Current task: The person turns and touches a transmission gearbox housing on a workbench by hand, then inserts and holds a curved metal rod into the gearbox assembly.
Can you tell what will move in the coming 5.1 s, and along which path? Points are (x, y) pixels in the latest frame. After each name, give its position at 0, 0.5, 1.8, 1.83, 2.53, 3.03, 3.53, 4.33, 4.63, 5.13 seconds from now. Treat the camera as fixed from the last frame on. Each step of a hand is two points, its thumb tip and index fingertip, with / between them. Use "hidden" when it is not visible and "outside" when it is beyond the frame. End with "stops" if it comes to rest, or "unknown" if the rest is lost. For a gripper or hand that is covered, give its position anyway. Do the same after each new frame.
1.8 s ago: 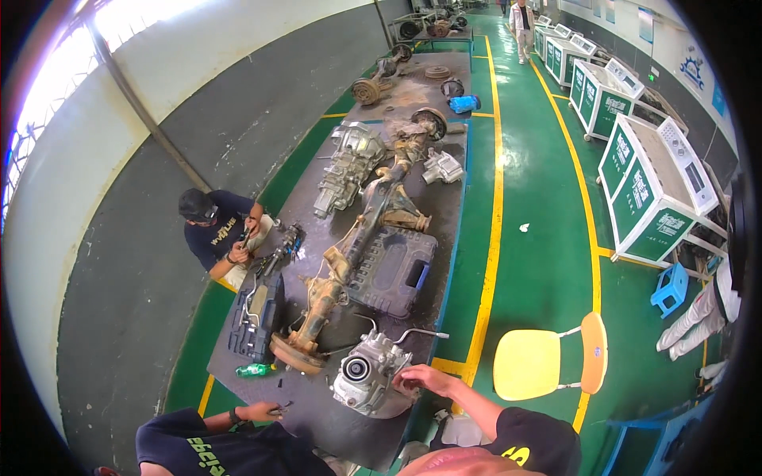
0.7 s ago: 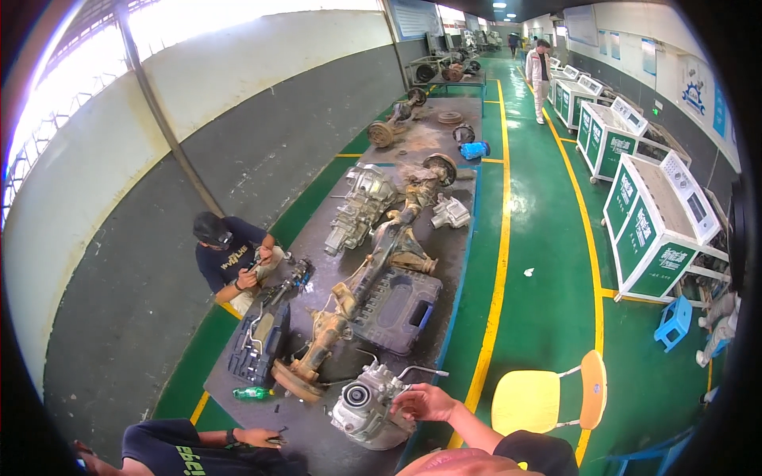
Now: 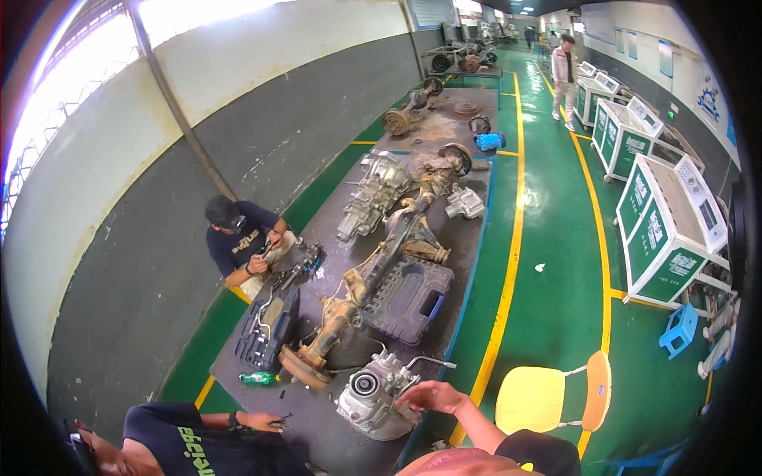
left hand: (297, 426)/(293, 422) outside outside outside outside outside outside outside outside outside
right hand: (423, 384)/(404, 397) (429, 369)/(415, 386) (386, 395)/(369, 408) (380, 402)/(364, 416) (359, 432)/(357, 455) (424, 382)/(402, 398) (420, 389)/(402, 400) (419, 399)/(401, 403) (425, 400)/(400, 403) (428, 407)/(401, 405)

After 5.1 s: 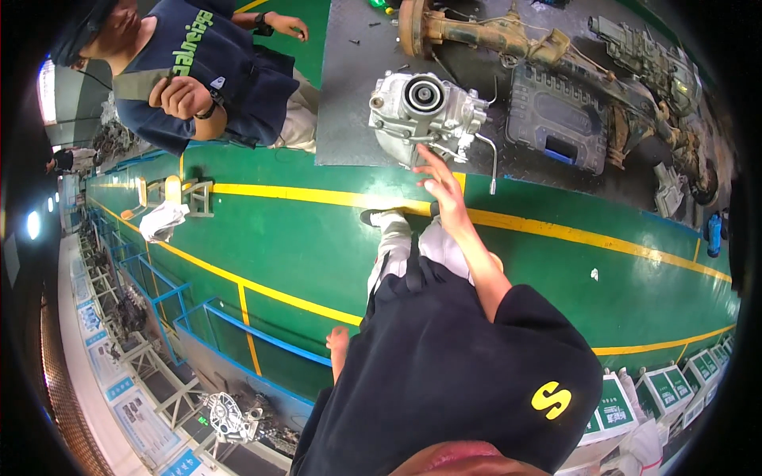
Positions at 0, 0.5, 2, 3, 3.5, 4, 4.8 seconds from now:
left hand: (347, 327)/(341, 326) (336, 318)/(331, 314) (350, 321)/(344, 317) (342, 318)/(336, 317) (331, 322)/(325, 316) (310, 278)/(293, 264) (391, 120)/(402, 93)
right hand: (428, 187)/(421, 151) (434, 185)/(428, 148) (437, 181)/(428, 150) (438, 181)/(420, 156) (437, 164)/(424, 148) (428, 186)/(416, 160) (423, 193)/(424, 162)

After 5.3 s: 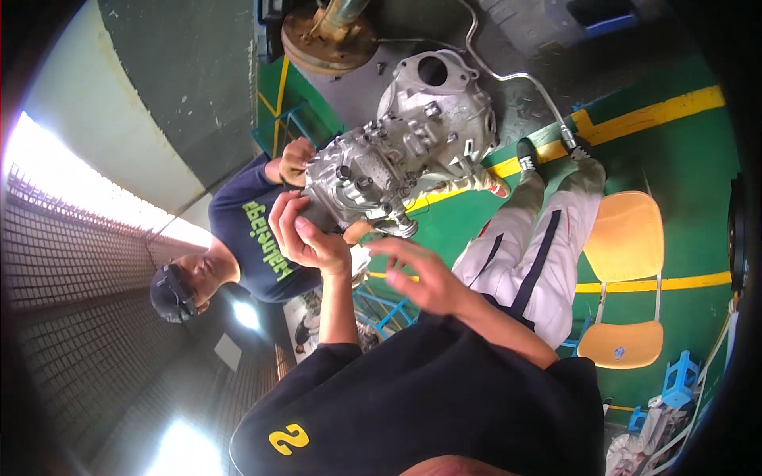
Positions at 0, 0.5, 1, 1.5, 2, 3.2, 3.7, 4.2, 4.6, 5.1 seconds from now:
silver gearbox housing: (393, 152) (388, 155) (384, 158) (382, 158) (365, 172) (382, 158) stops
left hand: (300, 217)/(303, 200) (299, 221)/(302, 203) (308, 214)/(311, 198) (331, 194)/(318, 189) (333, 199)/(315, 190) (403, 224)/(423, 221) (410, 204)/(433, 215) (415, 200)/(439, 200) stops
right hand: (390, 281)/(371, 250) (410, 264)/(394, 241) (436, 205)/(426, 170) (475, 175)/(477, 159) (463, 130)/(458, 119) (424, 251)/(429, 250) (493, 135)/(483, 140) (520, 141)/(510, 139) (498, 147)/(491, 145) (503, 159)/(499, 153)

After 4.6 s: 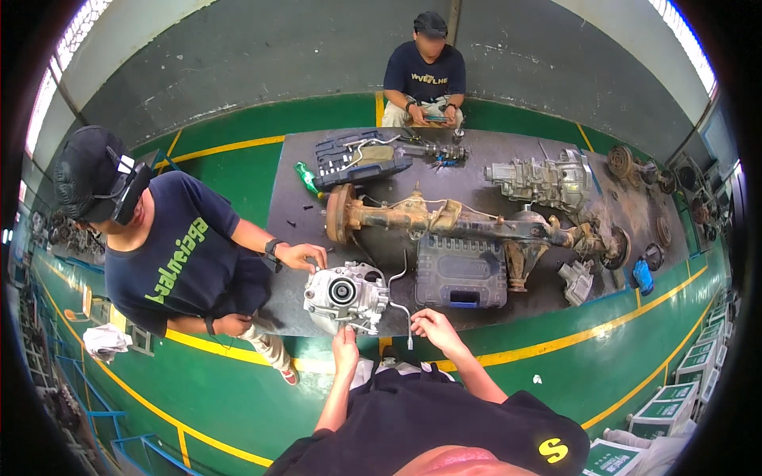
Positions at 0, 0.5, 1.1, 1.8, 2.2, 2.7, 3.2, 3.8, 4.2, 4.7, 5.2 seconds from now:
silver gearbox housing: (346, 297) (346, 297) (346, 297) (346, 297) (346, 297) (346, 297) (344, 302) (325, 308) (315, 303) (303, 298) (290, 288)
left hand: (350, 327)/(356, 337) (349, 326)/(353, 335) (352, 327)/(353, 331) (352, 328)/(350, 332) (352, 327)/(350, 329) (352, 327)/(350, 328) (337, 333)/(336, 335) (296, 346)/(292, 346) (285, 348)/(277, 342) (253, 336)/(251, 335) (234, 317)/(232, 314)
right hand: (419, 320)/(412, 320) (415, 326)/(409, 325) (418, 323)/(412, 322) (422, 325)/(415, 323) (422, 326)/(415, 324) (421, 333)/(416, 332) (419, 337)/(414, 336) (414, 338)/(409, 336) (427, 331)/(421, 329) (416, 327)/(409, 328) (419, 312)/(413, 313)

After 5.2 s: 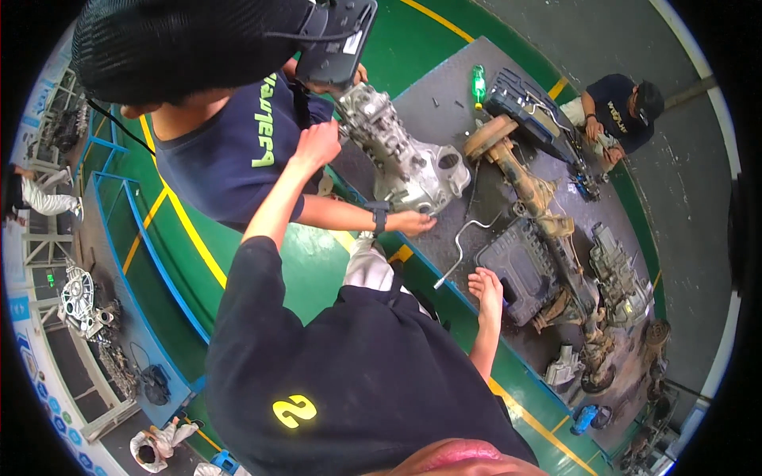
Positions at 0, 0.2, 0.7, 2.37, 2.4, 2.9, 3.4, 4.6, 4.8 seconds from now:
left hand: (332, 134)/(331, 130) (323, 114)/(320, 110) (352, 114)/(346, 104) (331, 246)/(328, 244) (323, 250)/(319, 248) (282, 264)/(279, 265) (289, 258)/(286, 257) (278, 255)/(273, 260) (277, 261)/(274, 261)
right hand: (484, 273)/(478, 269) (484, 270)/(477, 266) (488, 283)/(482, 279) (444, 289)/(441, 288) (439, 289)/(437, 289) (434, 289)/(434, 291) (430, 285)/(432, 290) stops

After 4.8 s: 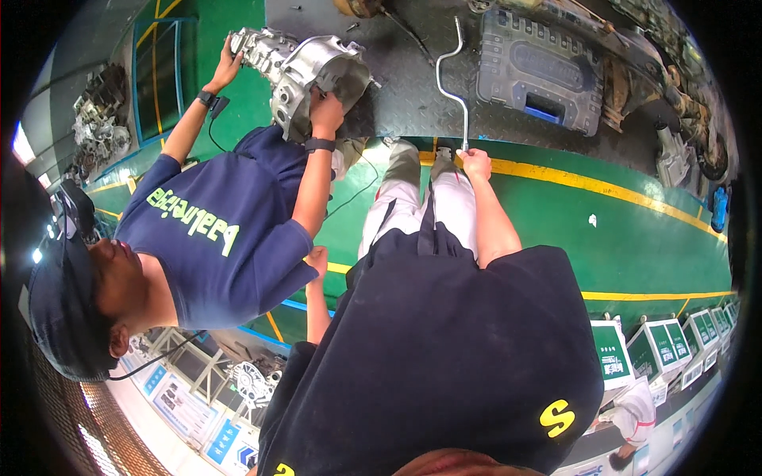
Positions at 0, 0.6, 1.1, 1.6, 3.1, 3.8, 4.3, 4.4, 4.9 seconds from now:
right hand: (459, 152)/(468, 153) (458, 151)/(468, 153) (457, 150)/(467, 155) (457, 152)/(469, 154) (482, 154)/(491, 151) (483, 157)/(488, 154) (475, 163)/(480, 160) stops

